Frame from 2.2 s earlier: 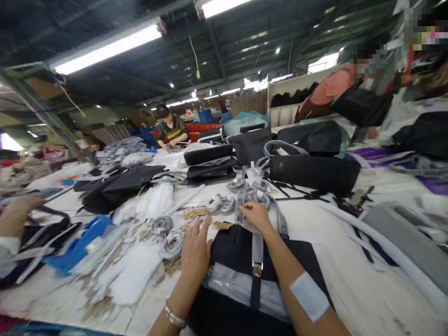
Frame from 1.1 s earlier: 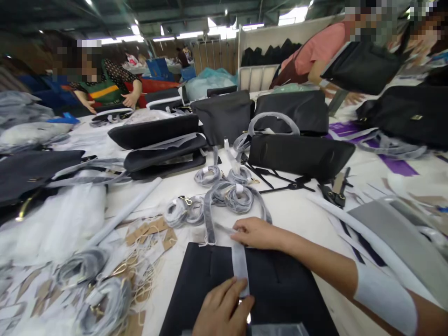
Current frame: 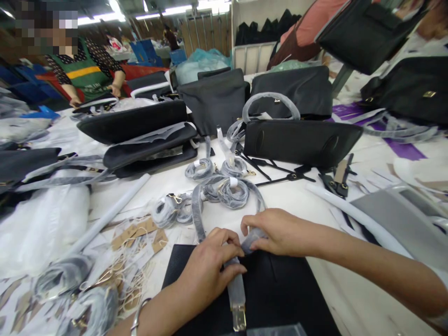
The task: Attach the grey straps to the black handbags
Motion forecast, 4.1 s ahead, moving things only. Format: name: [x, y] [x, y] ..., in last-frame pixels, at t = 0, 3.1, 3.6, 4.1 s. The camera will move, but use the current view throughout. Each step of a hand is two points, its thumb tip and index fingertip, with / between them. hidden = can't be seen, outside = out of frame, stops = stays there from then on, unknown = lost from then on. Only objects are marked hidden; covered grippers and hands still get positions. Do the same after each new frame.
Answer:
black handbag with plastic-wrapped band: [249, 303] [239, 270] [241, 304] [239, 320]
left hand: [241, 268]/[244, 260] [234, 255]/[238, 252] [221, 258]/[227, 239] outside/[243, 332]
right hand: [253, 245]/[246, 236] [243, 281]/[240, 257] [247, 253]/[236, 233] outside/[270, 326]

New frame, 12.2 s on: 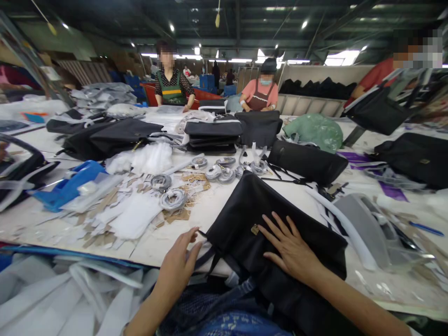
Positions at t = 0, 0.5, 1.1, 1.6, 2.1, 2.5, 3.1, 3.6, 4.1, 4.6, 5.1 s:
black handbag with gold clasp: [273, 247] [280, 245] [281, 244] [287, 234] [285, 234] [291, 235] [287, 239] [279, 237] [262, 234] [256, 235] [254, 238]
left hand: [199, 243]/[199, 230] [231, 208]/[233, 192] [224, 217]/[225, 224] [222, 251]/[225, 250] [228, 248]/[229, 238] [250, 252]/[250, 254] [205, 216]/[215, 217] [197, 214]/[200, 209] [219, 184]/[217, 187] [228, 194]/[229, 195] [223, 202]/[224, 201]
right hand: [265, 250]/[258, 226] [309, 220]/[314, 211] [320, 263]/[315, 231] [331, 236]/[315, 220] [334, 241]/[317, 225] [344, 240]/[330, 226] [333, 246]/[318, 232] [319, 251]/[305, 235] [289, 242]/[282, 221] [227, 180]/[224, 183] [232, 173]/[230, 176]

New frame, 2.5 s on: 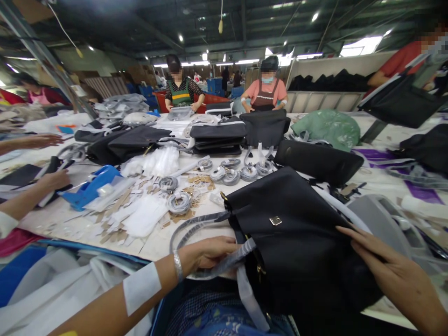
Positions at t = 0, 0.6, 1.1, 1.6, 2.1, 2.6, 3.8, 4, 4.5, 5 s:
black handbag with gold clasp: [294, 238] [289, 242] [280, 239] [260, 236] [256, 236] [254, 239] [253, 241] [260, 237] [271, 245] [271, 244]
left hand: [249, 253]/[251, 256] [208, 216]/[217, 218] [199, 214]/[202, 209] [219, 185]/[218, 188] [229, 194]/[230, 196] [225, 203]/[226, 202] [222, 206]/[227, 194] [224, 200]/[231, 200] [242, 213]/[244, 214] [244, 214]/[248, 213]
right hand: [353, 245]/[339, 230] [340, 252]/[325, 236] [324, 256]/[309, 238] [287, 244]/[280, 222] [226, 181]/[224, 184] [231, 174]/[229, 177] [246, 177]/[244, 178] [260, 191]/[256, 192] [262, 216]/[254, 208] [264, 213]/[257, 215]

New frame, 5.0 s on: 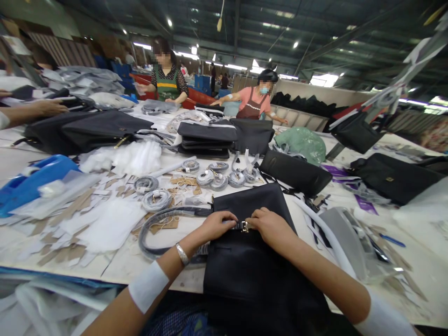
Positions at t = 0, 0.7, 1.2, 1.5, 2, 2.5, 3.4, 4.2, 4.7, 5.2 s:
black handbag with gold clasp: [260, 257] [259, 256] [259, 253] [258, 252] [258, 251] [259, 252] [259, 254] [264, 255] [321, 196] [254, 242]
left hand: [234, 225]/[238, 223] [236, 231]/[240, 225] [237, 231]/[242, 224] [240, 235]/[244, 226] [234, 232]/[238, 218] [225, 231]/[230, 222] [215, 230]/[219, 223] [271, 270]/[268, 237] [304, 241]/[316, 214] [256, 299]/[263, 279]
right hand: [255, 224]/[247, 225] [248, 232]/[243, 229] [250, 225]/[246, 227] [251, 230]/[248, 230] [250, 214]/[244, 213] [260, 204]/[255, 201] [295, 222]/[289, 211] [296, 239]/[273, 237] [370, 183]/[337, 145] [270, 269]/[251, 242]

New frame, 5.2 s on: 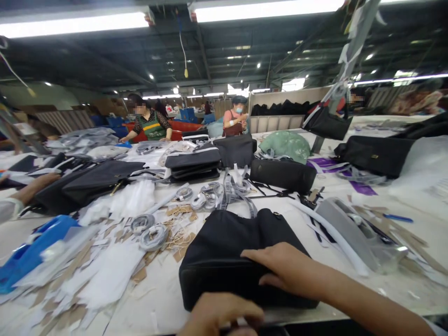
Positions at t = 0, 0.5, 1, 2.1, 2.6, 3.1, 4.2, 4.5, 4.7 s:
black handbag with gold clasp: [245, 257] [251, 254] [248, 271] [251, 255] [250, 255] [250, 251] [224, 252] [225, 250] [230, 249]
left hand: [246, 317]/[253, 294] [211, 271]/[211, 241] [178, 253]/[182, 243] [213, 209]/[219, 211] [219, 207]/[222, 216] [222, 198]/[219, 209] [220, 223]/[220, 227] [224, 224]/[222, 213] [220, 224]/[213, 213]
right hand: [265, 282]/[241, 257] [299, 290]/[283, 259] [317, 290]/[303, 270] [283, 207]/[289, 221] [279, 206]/[283, 220] [278, 220]/[281, 221] [220, 229]/[220, 230] [222, 228]/[221, 231] [231, 229]/[225, 226]

